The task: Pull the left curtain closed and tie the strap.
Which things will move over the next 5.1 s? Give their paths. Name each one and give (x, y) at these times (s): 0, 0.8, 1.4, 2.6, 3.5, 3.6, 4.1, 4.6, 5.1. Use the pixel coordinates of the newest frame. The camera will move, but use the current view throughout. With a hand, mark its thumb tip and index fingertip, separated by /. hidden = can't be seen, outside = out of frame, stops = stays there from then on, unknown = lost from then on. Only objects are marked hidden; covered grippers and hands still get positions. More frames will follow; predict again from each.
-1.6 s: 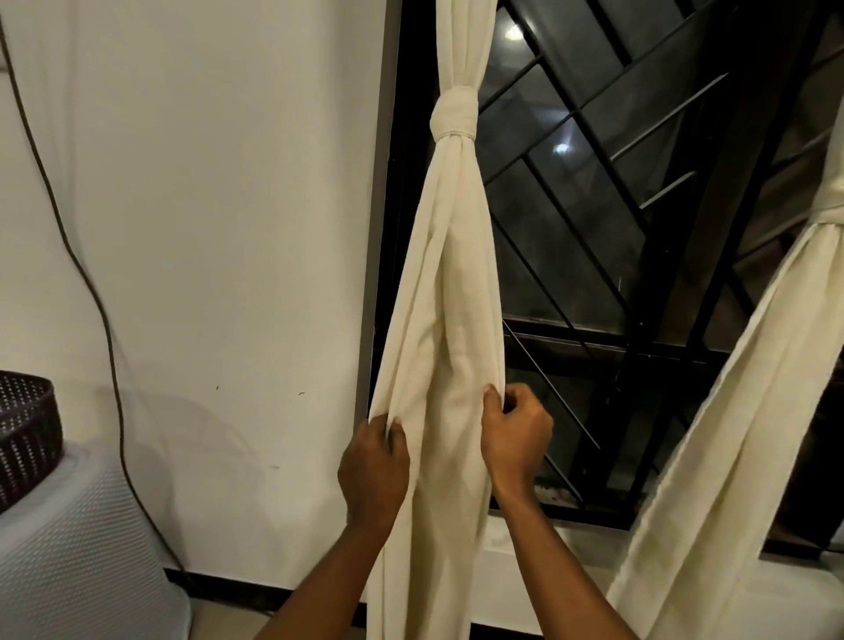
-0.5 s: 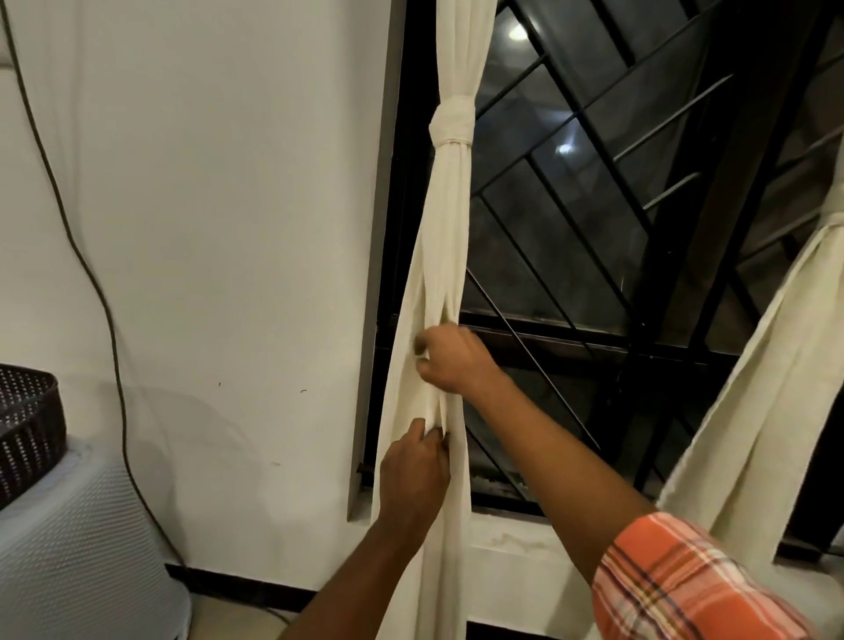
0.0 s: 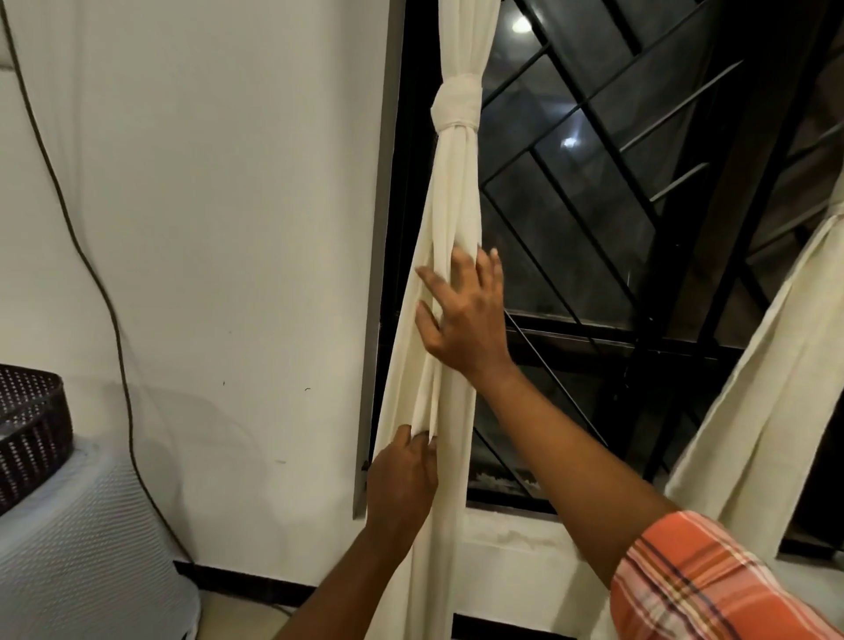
cream tied curtain: (433, 363) (421, 351) (424, 348) (430, 354) (436, 355) (434, 356) (428, 354) (427, 361) (437, 358)
left hand: (434, 437)/(429, 436) (412, 381)/(413, 377) (460, 353)/(470, 346) (475, 342)/(468, 287) (465, 269)/(464, 206) (464, 269)/(460, 208) (456, 280)/(453, 231) (482, 299)/(456, 276) (483, 321)/(475, 272)
right hand: (423, 302)/(428, 267) (390, 412)/(394, 408) (398, 403)/(408, 401) (398, 447)/(391, 438) (393, 421)/(400, 418) (391, 420)/(398, 418) (393, 419)/(399, 418) (401, 418)/(405, 422) (418, 417)/(420, 422)

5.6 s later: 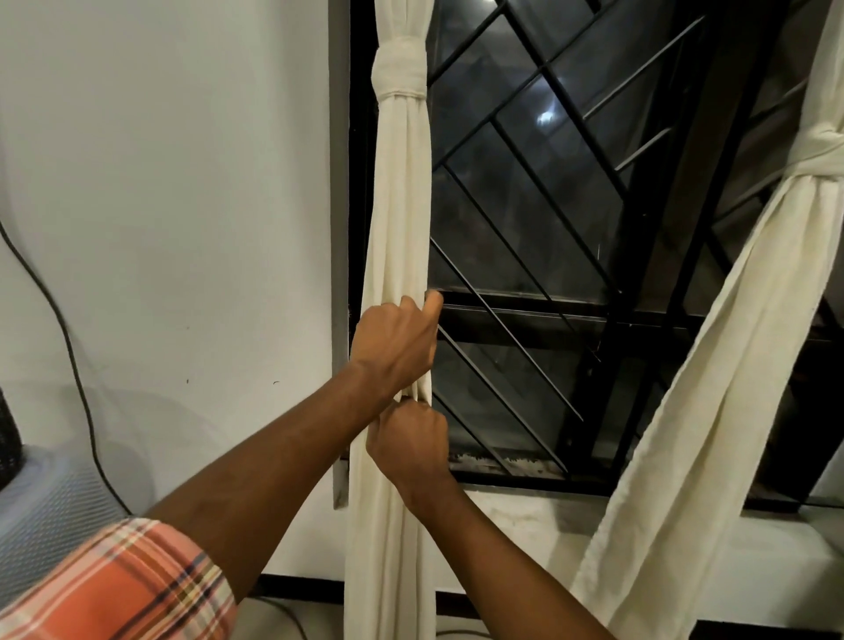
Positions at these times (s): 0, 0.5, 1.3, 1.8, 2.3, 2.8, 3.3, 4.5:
cream tied curtain: (394, 343) (392, 342) (393, 310) (389, 367) (385, 425) (383, 439) (374, 429) (363, 481)
left hand: (436, 321)/(429, 291) (435, 349)/(437, 300) (420, 389)/(402, 384) unknown
right hand: (379, 405)/(385, 415) (367, 446)/(377, 448) (388, 426)/(367, 427) unknown

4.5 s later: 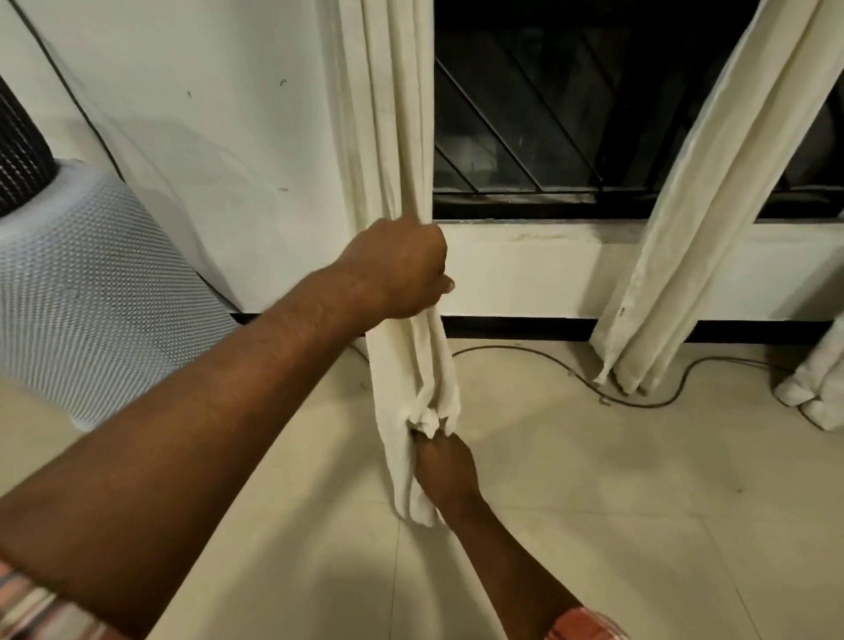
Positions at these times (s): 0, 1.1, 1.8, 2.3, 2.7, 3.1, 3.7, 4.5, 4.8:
cream tied curtain: (393, 172) (439, 263) (387, 40) stops
left hand: (455, 277)/(432, 272) (474, 368)/(489, 372) (395, 461)/(416, 433) (360, 374)/(358, 356) (429, 303)/(418, 287) (502, 164)/(476, 162) outside outside outside
right hand: (416, 477)/(415, 463) (462, 489)/(448, 480) (447, 491)/(441, 489) (408, 375)/(412, 368) (459, 316)/(466, 307) (560, 214)/(562, 204) outside outside outside

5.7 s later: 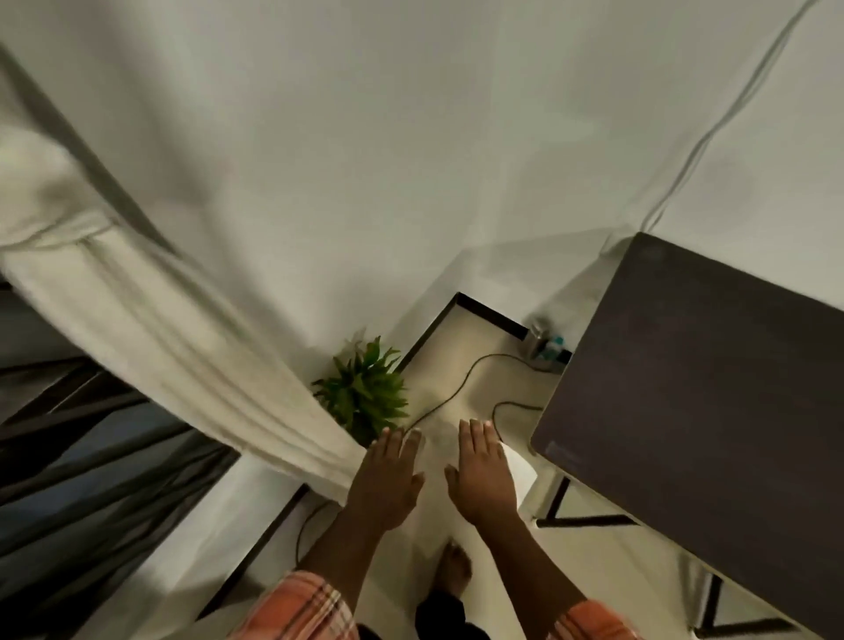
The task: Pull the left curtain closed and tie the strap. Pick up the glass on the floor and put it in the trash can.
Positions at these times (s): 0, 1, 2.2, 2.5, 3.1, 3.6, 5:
small clear glass: (417, 443) (417, 443) (409, 460) (394, 461) (330, 588) outside hidden
wide clear glass: (443, 437) (443, 437) (438, 450) (431, 459) (415, 534) outside hidden
left hand: (424, 467)/(417, 423) (429, 446)/(419, 422) (417, 466)/(405, 450) (403, 471)/(390, 448) (355, 606)/(313, 584) outside unknown
right hand: (446, 459)/(467, 416) (448, 445)/(468, 427) (426, 459)/(446, 442) (416, 473)/(439, 446) (401, 592)/(429, 496) outside unknown

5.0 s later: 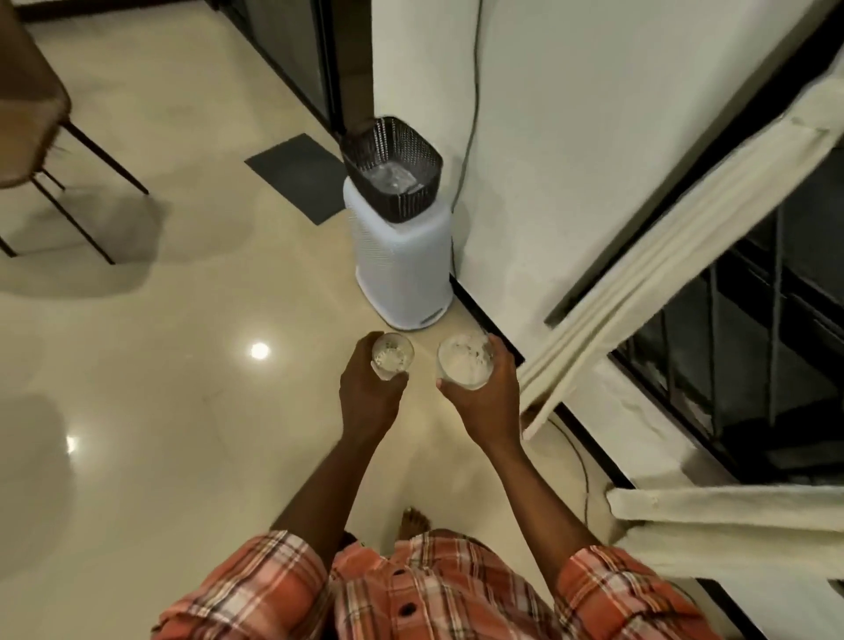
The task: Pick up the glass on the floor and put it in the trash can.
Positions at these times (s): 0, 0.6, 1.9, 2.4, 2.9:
small clear glass: (392, 354) (269, 208) (360, 107) (384, 153) (389, 165)
wide clear glass: (466, 360) (342, 235) (382, 127) (401, 164) (406, 175)
left hand: (407, 376)/(388, 337) (279, 225)/(269, 196) (357, 115)/(364, 98) (377, 157)/(391, 145) (382, 169)/(397, 159)
right hand: (437, 382)/(486, 336) (303, 243)/(353, 213) (362, 121)/(396, 110) (389, 161)/(418, 155) (391, 172)/(419, 171)

